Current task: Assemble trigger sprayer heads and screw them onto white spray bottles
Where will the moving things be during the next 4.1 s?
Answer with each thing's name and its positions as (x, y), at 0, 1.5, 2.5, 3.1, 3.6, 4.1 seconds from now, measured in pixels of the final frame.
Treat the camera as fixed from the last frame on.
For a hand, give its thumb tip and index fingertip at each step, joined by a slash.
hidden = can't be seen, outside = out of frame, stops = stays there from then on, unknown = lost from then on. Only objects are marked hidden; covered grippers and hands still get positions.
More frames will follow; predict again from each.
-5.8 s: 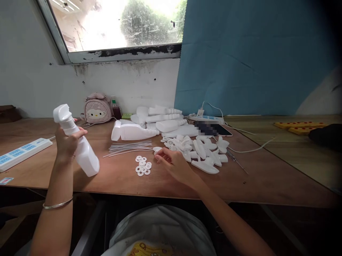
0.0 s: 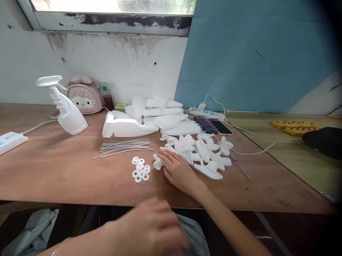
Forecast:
white trigger sprayer head: (159, 161) (162, 172) (161, 177) (156, 185) stops
small white ring washer: hidden hidden (162, 157) (155, 179) stops
left hand: (168, 232)/(175, 231) (156, 166)/(155, 165) (172, 160)/(169, 161) (154, 188)/(155, 183) (154, 189)/(156, 184) (151, 188)/(155, 181)
right hand: (167, 165)/(158, 155) (163, 176)/(160, 167) (164, 178)/(162, 173) (160, 190)/(157, 184) stops

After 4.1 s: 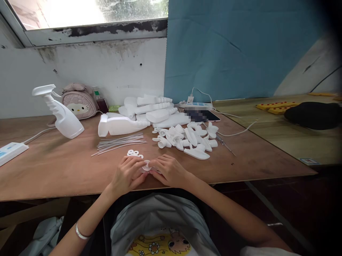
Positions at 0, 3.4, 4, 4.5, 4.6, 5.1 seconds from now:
thin white dip tube: hidden hidden (128, 145) (129, 149) (130, 150) (126, 107)
left hand: (143, 171)/(146, 164) (123, 182)/(123, 183) (110, 150)/(110, 151) (111, 152)/(110, 156) (111, 154)/(109, 157) (126, 146)/(127, 149)
right hand: (151, 171)/(150, 168) (150, 173)/(148, 164) (151, 173)/(147, 167) (150, 176)/(153, 174) (150, 176)/(153, 174) (150, 174)/(151, 169)

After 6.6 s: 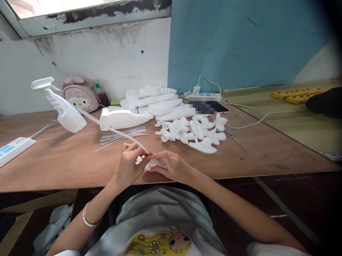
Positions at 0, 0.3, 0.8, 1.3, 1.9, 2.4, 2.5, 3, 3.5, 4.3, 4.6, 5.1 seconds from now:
white plastic bottle body: (125, 119) (125, 119) (125, 118) (125, 119) (112, 114) (113, 114) (113, 113) (114, 114) (128, 122) (128, 122) (127, 119) (130, 115)
white trigger sprayer head: (154, 164) (153, 161) (184, 94) (224, 91) (216, 94) (214, 95) (214, 94) (211, 95) (172, 115) (169, 117) (172, 114) (173, 112)
thin white dip tube: (111, 129) (123, 117) (135, 65) (176, 88) (169, 93) (168, 95) (169, 95) (167, 97) hidden hidden hidden hidden
left hand: (152, 155)/(150, 157) (150, 148)/(146, 150) (134, 119)/(126, 106) (123, 119)/(116, 110) (93, 108)/(91, 109) (94, 109)/(92, 109) (94, 109)/(92, 109) (96, 109)/(94, 109) (112, 114)/(112, 114) (109, 115)/(109, 114) (110, 116)/(105, 112) (105, 113)/(105, 113)
right hand: (152, 170)/(154, 160) (152, 169)/(158, 153) (189, 91)/(188, 92) (235, 86)/(228, 87) (225, 89)/(218, 90) (223, 88)/(216, 91) (224, 88)/(217, 91) (220, 88)/(213, 91) (173, 104)/(170, 108) (159, 126)/(163, 116) (161, 118)/(166, 115) (163, 115)/(169, 110)

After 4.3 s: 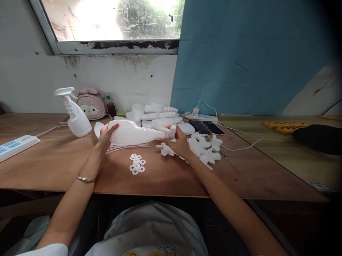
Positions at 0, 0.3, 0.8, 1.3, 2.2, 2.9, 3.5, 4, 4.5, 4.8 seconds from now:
white plastic bottle body: (133, 132) (132, 130) (135, 127) (137, 126) (133, 127) (134, 128) (136, 128) (126, 126) (141, 133) (154, 135)
white trigger sprayer head: (171, 132) (173, 131) (174, 129) (176, 129) (171, 132) (174, 130) (177, 127) (166, 136) (181, 131) (191, 123)
left hand: (118, 124)/(117, 123) (119, 125)/(114, 121) (114, 123)/(114, 122) (122, 132)/(118, 121) (116, 127)/(119, 120) (125, 133)/(119, 123) (125, 132)/(117, 124) (112, 127)/(105, 125) (131, 138)/(128, 129) (139, 149)/(141, 134)
right hand: (161, 139)/(166, 131) (164, 132)/(168, 130) (166, 131)/(171, 127) (166, 130)/(171, 126) (162, 133)/(166, 135) (165, 131)/(170, 135) (170, 126)/(169, 131) (164, 129)/(158, 144) (167, 132)/(168, 123) (187, 123)/(177, 119)

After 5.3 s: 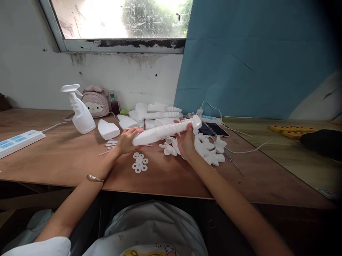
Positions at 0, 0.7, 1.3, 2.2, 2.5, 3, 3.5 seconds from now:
white plastic bottle body: (157, 134) (151, 130) (151, 129) (97, 94) (74, 106) (82, 123) (87, 123)
white trigger sprayer head: (194, 124) (195, 129) (195, 129) (72, 33) (57, 65) (72, 92) (75, 92)
left hand: (141, 144)/(144, 132) (132, 134)/(137, 124) (133, 135)/(138, 125) (110, 119)/(93, 114) (83, 120)/(73, 121) (91, 135)/(75, 135) (96, 134)/(85, 130)
right hand: (191, 123)/(181, 119) (187, 124)/(182, 116) (187, 123)/(182, 116) (167, 135)/(167, 120) (160, 142)/(157, 129) (157, 145)/(153, 134) (156, 146)/(151, 139)

